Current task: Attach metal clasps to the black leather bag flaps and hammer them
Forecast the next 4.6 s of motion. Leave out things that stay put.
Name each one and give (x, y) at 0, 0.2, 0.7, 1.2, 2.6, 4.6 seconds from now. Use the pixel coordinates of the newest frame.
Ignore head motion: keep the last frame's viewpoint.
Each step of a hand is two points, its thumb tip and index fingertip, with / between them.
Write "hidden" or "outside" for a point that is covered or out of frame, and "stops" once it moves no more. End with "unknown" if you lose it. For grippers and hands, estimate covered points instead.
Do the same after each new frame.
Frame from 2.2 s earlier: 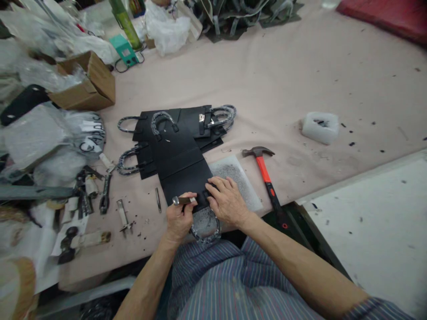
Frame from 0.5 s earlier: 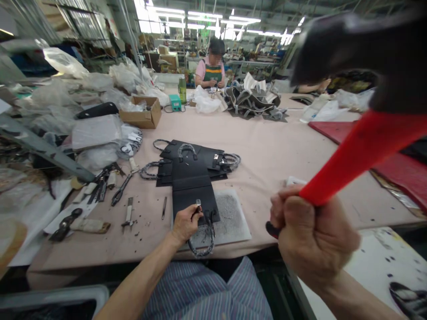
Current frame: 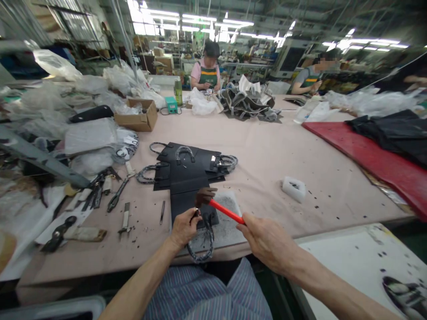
red and black claw hammer: (230, 214) (239, 202) (256, 215) stops
flat steel punch: (197, 213) (198, 209) (197, 210) (150, 193) (141, 209) (141, 209)
thin steel hole punch: (162, 212) (162, 212) (162, 212) (162, 212) (187, 211) (194, 213)
left hand: (197, 216)/(199, 216) (198, 217)/(200, 215) (197, 217)/(200, 216) (160, 200)/(157, 202) (191, 210)/(190, 209) (195, 216)/(198, 215)
right hand: (238, 226)/(246, 233) (244, 215)/(251, 226) (213, 219)/(212, 205) (203, 226)/(201, 208) (203, 225)/(201, 208) (249, 214)/(252, 218)

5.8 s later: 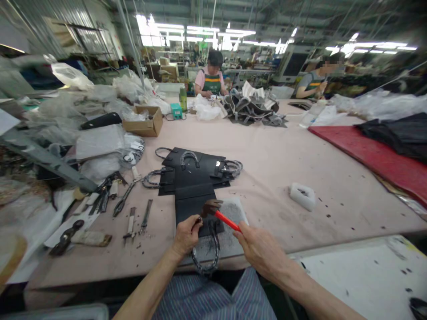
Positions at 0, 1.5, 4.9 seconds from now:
red and black claw hammer: (230, 223) (262, 225) (262, 225)
black leather bag panel with handles: (195, 190) (197, 190) outside
thin steel hole punch: (200, 220) hidden (159, 208)
left hand: (200, 221)/(204, 221) (170, 208)/(170, 205) unknown
right hand: (235, 230)/(239, 237) (212, 233)/(213, 215) unknown

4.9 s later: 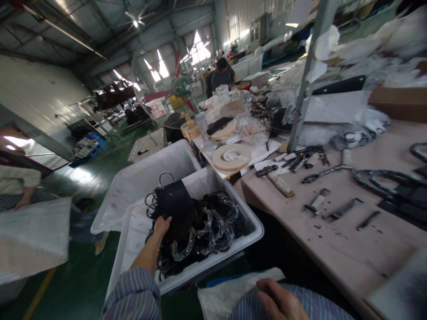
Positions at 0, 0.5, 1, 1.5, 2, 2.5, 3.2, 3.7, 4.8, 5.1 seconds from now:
black leather bag panel with handles: (419, 188) (419, 188) (419, 188) outside outside outside outside outside outside outside
two-pronged metal punch: (318, 202) (318, 202) (318, 202) (318, 202) (318, 202) (318, 202) (318, 202) (318, 202) (373, 212) (373, 229)

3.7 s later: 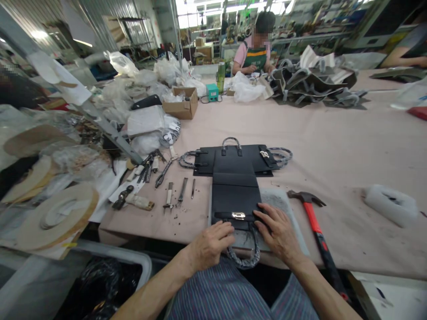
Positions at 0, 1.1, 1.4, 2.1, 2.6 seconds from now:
two-pronged metal punch: (168, 196) (184, 192) (191, 201) (201, 208) (204, 211)
left hand: (221, 244)/(235, 244) (189, 196)/(186, 193) (197, 207)/(195, 202) (214, 213)/(210, 209) (216, 216)/(213, 212)

